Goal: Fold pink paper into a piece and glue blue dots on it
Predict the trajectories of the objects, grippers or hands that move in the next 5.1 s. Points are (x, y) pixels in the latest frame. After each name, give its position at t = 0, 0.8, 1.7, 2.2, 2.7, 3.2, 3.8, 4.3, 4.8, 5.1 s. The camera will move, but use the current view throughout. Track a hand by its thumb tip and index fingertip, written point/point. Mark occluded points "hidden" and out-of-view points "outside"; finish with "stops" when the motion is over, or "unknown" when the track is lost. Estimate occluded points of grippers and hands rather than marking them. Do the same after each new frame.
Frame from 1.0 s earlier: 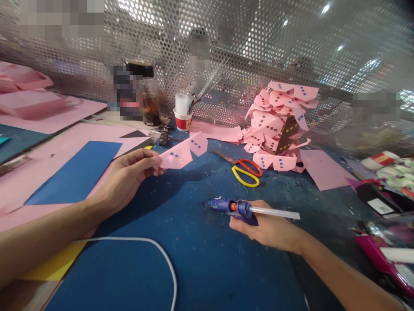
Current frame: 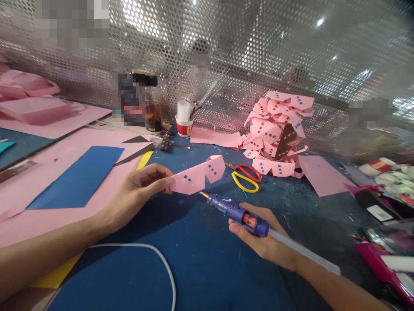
folded pink paper piece with blue dots: (198, 176) (202, 185) stops
blue hot glue gun: (241, 217) (231, 225) (229, 222) stops
left hand: (175, 178)/(174, 183) (178, 186)/(176, 189) stops
right hand: (231, 228)/(235, 227) (231, 232)/(227, 225) (230, 229)/(227, 222) stops

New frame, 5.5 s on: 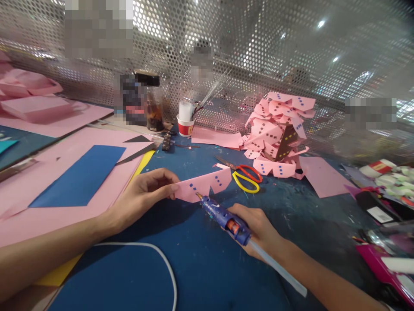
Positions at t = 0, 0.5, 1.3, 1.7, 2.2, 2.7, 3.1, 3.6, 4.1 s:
folded pink paper piece with blue dots: (204, 185) (204, 185) (199, 173) (197, 172) (205, 185) (205, 184) (205, 188) (211, 205) (216, 190)
blue hot glue gun: (228, 222) (230, 223) (237, 214) (250, 204) (275, 215) (284, 209) (284, 213) (286, 231) (286, 231)
left hand: (180, 186)/(178, 188) (179, 185)/(177, 188) (174, 177)/(173, 182) (172, 175)/(172, 181) (177, 187)/(176, 186) (176, 186)/(178, 185) (178, 187)/(178, 187) (178, 195)/(178, 197) (174, 184)/(176, 162)
right hand: (229, 229)/(225, 222) (230, 230)/(226, 223) (238, 218)/(233, 207) (257, 213)/(252, 201) (283, 230)/(282, 216) (286, 219)/(291, 211) (287, 223)/(290, 213) (267, 209)/(253, 190) (251, 189)/(249, 195)

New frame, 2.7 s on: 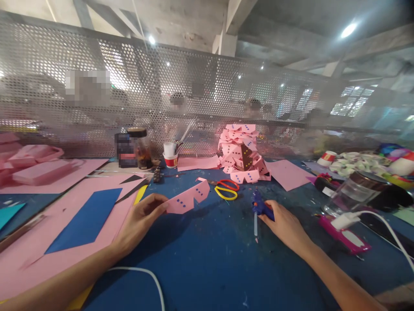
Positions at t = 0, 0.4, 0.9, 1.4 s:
folded pink paper piece with blue dots: (189, 198) (190, 201) (192, 207) (195, 198)
blue hot glue gun: (260, 206) (260, 209) (253, 217) (253, 217)
left hand: (168, 204)/(169, 204) (169, 205)/(169, 207) (169, 208)/(170, 212) (166, 201)/(165, 187)
right hand: (262, 214)/(264, 206) (262, 216)/(263, 208) (226, 200)/(217, 190) (218, 191)/(218, 196)

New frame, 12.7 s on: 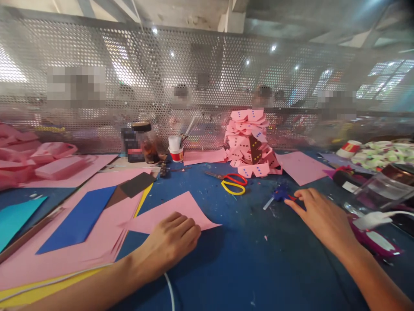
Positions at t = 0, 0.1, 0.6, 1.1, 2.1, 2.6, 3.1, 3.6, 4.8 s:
pink triangular paper sheet: (178, 214) (181, 216) (189, 222) (197, 218) (206, 221) stops
left hand: (196, 231)/(196, 237) (205, 234)/(201, 240) (213, 238)/(213, 234) (196, 239)/(203, 234) (200, 243)/(204, 243) (199, 240)/(204, 237) (199, 239)/(202, 239) (197, 239)/(201, 237) (185, 244)/(185, 244)
right hand: (289, 200)/(296, 198) (281, 202)/(284, 197) (233, 227)/(235, 231) (241, 220)/(239, 224) (230, 237)/(231, 240) (229, 234)/(233, 237) stops

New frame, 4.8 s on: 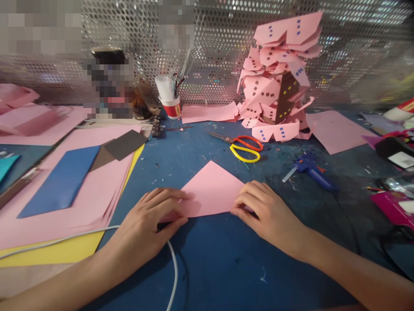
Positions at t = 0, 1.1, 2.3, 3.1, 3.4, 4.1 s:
left hand: (185, 217)/(185, 216) (183, 214)/(174, 217) (201, 216)/(202, 214) (207, 210)/(206, 211) (207, 208)/(205, 210) (207, 211)/(220, 211)
right hand: (236, 208)/(239, 211) (236, 207)/(242, 210) (234, 207)/(242, 208) (237, 205)/(243, 208) (237, 205)/(244, 207) (239, 205)/(247, 206)

